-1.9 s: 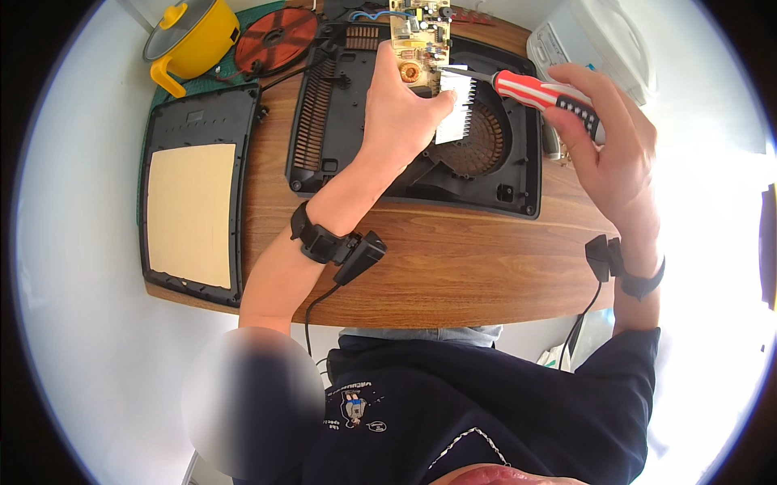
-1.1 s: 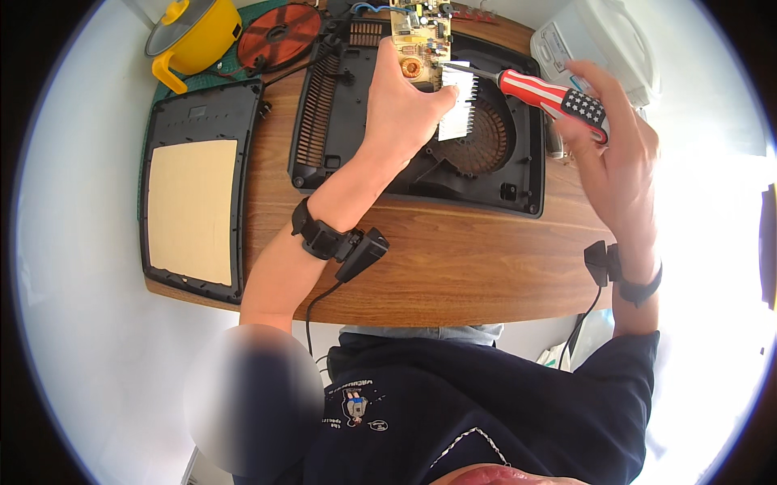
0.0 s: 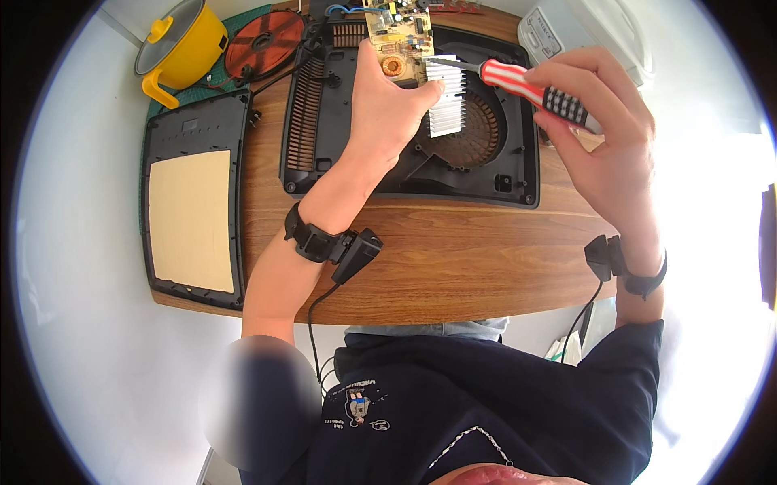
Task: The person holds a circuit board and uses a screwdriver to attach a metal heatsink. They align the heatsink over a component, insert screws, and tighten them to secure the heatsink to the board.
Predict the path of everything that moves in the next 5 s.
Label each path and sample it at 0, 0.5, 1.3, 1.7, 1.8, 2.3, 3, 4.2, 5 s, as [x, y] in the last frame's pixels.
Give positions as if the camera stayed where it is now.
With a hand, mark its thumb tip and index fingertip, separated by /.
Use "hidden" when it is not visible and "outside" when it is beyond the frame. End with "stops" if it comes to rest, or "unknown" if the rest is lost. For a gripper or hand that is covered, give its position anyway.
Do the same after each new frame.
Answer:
stars-and-stripes screwdriver: [523, 82] [518, 80] [519, 80] [522, 87] [524, 87] [524, 88] [527, 90] [591, 156] [601, 157]
right hand: [545, 113]/[535, 66] [539, 104]/[533, 69] [545, 112]/[536, 63] [537, 111]/[550, 74] [542, 111]/[549, 74] [545, 115]/[541, 61] [545, 117]/[534, 73] [592, 178]/[597, 151] [606, 175]/[610, 152]

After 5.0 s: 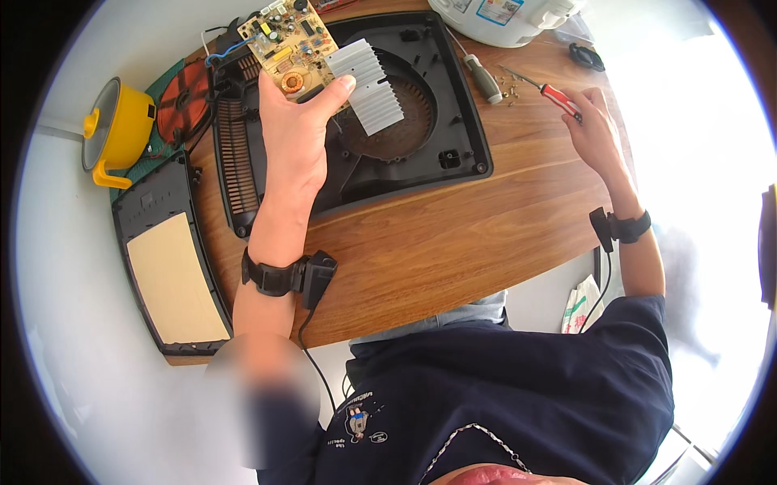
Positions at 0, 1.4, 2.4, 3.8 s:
stars-and-stripes screwdriver: [557, 97] [541, 102] [531, 79] [537, 96]
left hand: [351, 81]/[308, 51] [334, 90]/[296, 56] [332, 90]/[297, 52] [339, 86]/[301, 54]
right hand: [567, 114]/[565, 89] [538, 98]/[536, 103] [527, 70]/[518, 69] [525, 95]/[523, 93]

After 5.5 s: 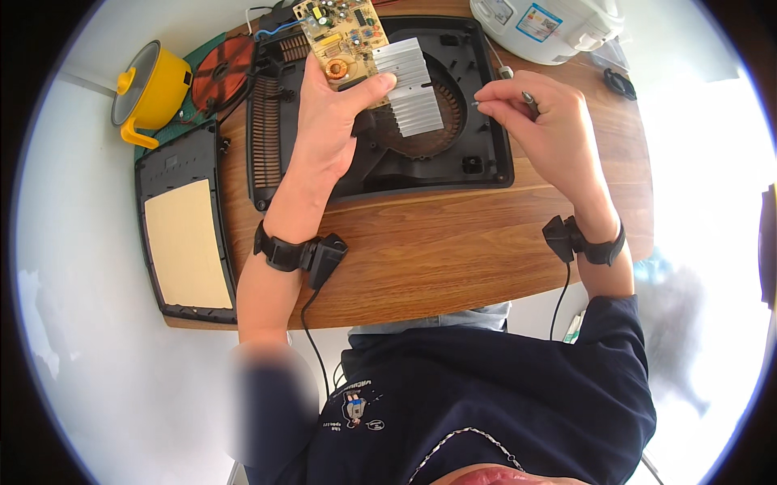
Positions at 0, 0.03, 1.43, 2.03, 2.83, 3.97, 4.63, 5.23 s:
circuit board with metal heatsink: [367, 59] [368, 58] [354, 75] [355, 51] [360, 52] [397, 82] [405, 81] [344, 59]
stars-and-stripes screwdriver: [533, 108] [532, 106] [520, 110] [549, 104] [546, 132] [496, 17] [504, 6] outside
small metal screw: [475, 103] [473, 103] [421, 112] [483, 122] [518, 131] stops
left hand: [391, 80]/[360, 42] [391, 80]/[362, 41] [328, 113]/[361, 29] [327, 60]/[337, 25] [352, 67]/[351, 30] [388, 102]/[407, 47] [398, 108]/[398, 59] [360, 91]/[329, 39]
right hand: [487, 106]/[486, 99] [486, 105]/[485, 98] [440, 116]/[432, 98] [529, 105]/[531, 103] [529, 124]/[531, 121] [441, 68]/[397, 72] [437, 92]/[405, 85] [366, 25]/[348, 24]

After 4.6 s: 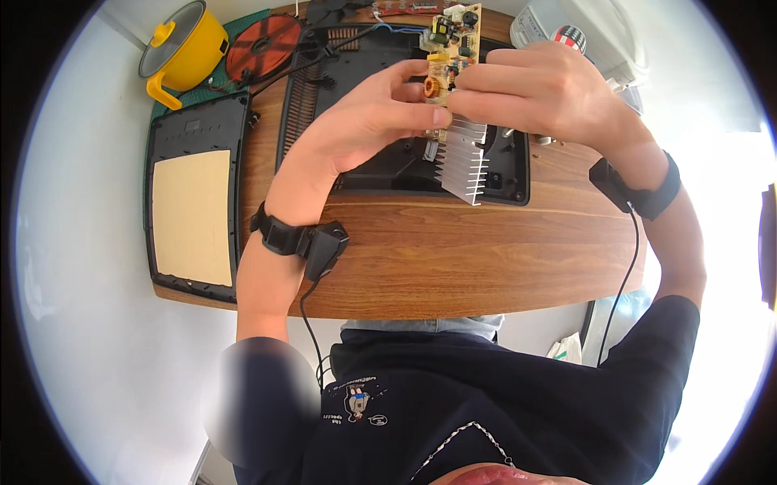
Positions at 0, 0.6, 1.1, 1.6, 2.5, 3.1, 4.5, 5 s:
circuit board with metal heatsink: [455, 92] [403, 59] [388, 26] [384, 35] [391, 36] [388, 41] [369, 39] [372, 40]
stars-and-stripes screwdriver: [560, 47] [538, 31] [523, 20] [509, 35] [510, 46] [508, 50] [586, 162] [578, 149]
left hand: [445, 115]/[445, 70] [417, 92]/[391, 36] [364, 30]/[344, 4] [353, 24]/[344, 13] [363, 24]/[357, 10] [359, 28]/[353, 14] [333, 22]/[333, 19] [334, 24]/[331, 21]
right hand: [485, 108]/[462, 96] [428, 32]/[410, 27] [410, 14]/outside [396, 16]/outside outside outside [577, 154]/[580, 149] [568, 145]/[568, 140]

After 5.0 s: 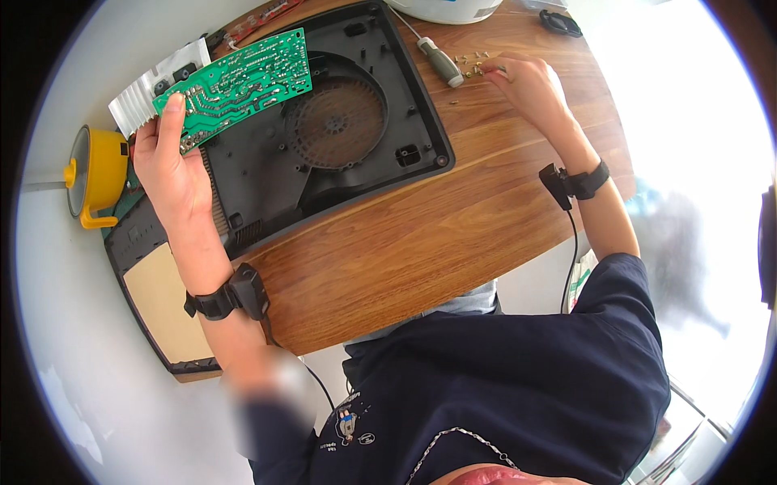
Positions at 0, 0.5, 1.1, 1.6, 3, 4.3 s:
circuit board with metal heatsink: [216, 87] [223, 85] [229, 86] [231, 85] [250, 82] [254, 83]
stars-and-stripes screwdriver: [503, 73] [492, 58] [464, 25] [244, 18] [261, 17] hidden
small metal screw: [481, 72] [483, 75] [379, 44] [216, 68] [236, 65] [235, 65]
left hand: [171, 100]/[174, 95] [183, 98]/[176, 81] [200, 94]/[191, 79] [216, 85]/[205, 72] [237, 78]/[225, 72] [237, 79]/[224, 75]
right hand: [490, 73]/[489, 68] [490, 76]/[487, 72] [401, 50]/[399, 43] [228, 52]/[230, 47] [248, 46]/[246, 34] [245, 50]/[246, 34]

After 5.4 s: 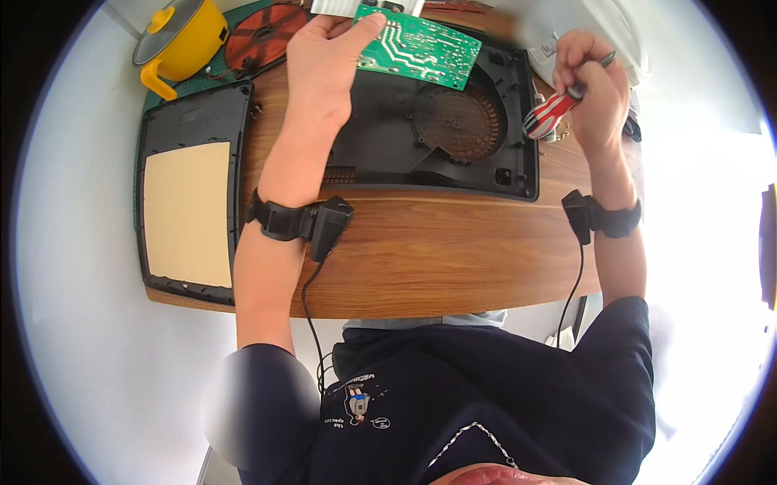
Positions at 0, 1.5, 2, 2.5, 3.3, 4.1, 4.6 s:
circuit board with metal heatsink: [399, 41] [391, 33] [387, 32] [390, 34] [392, 35] stops
stars-and-stripes screwdriver: [559, 107] [515, 26] [510, 50] [501, 46] [497, 48] [504, 41] [507, 38]
right hand: [580, 72]/[574, 60] [531, 68]/[544, 28] [529, 76]/[577, 47] [517, 70]/[562, 43] [514, 73]/[558, 45] [516, 67]/[563, 41] [521, 59]/[567, 36]

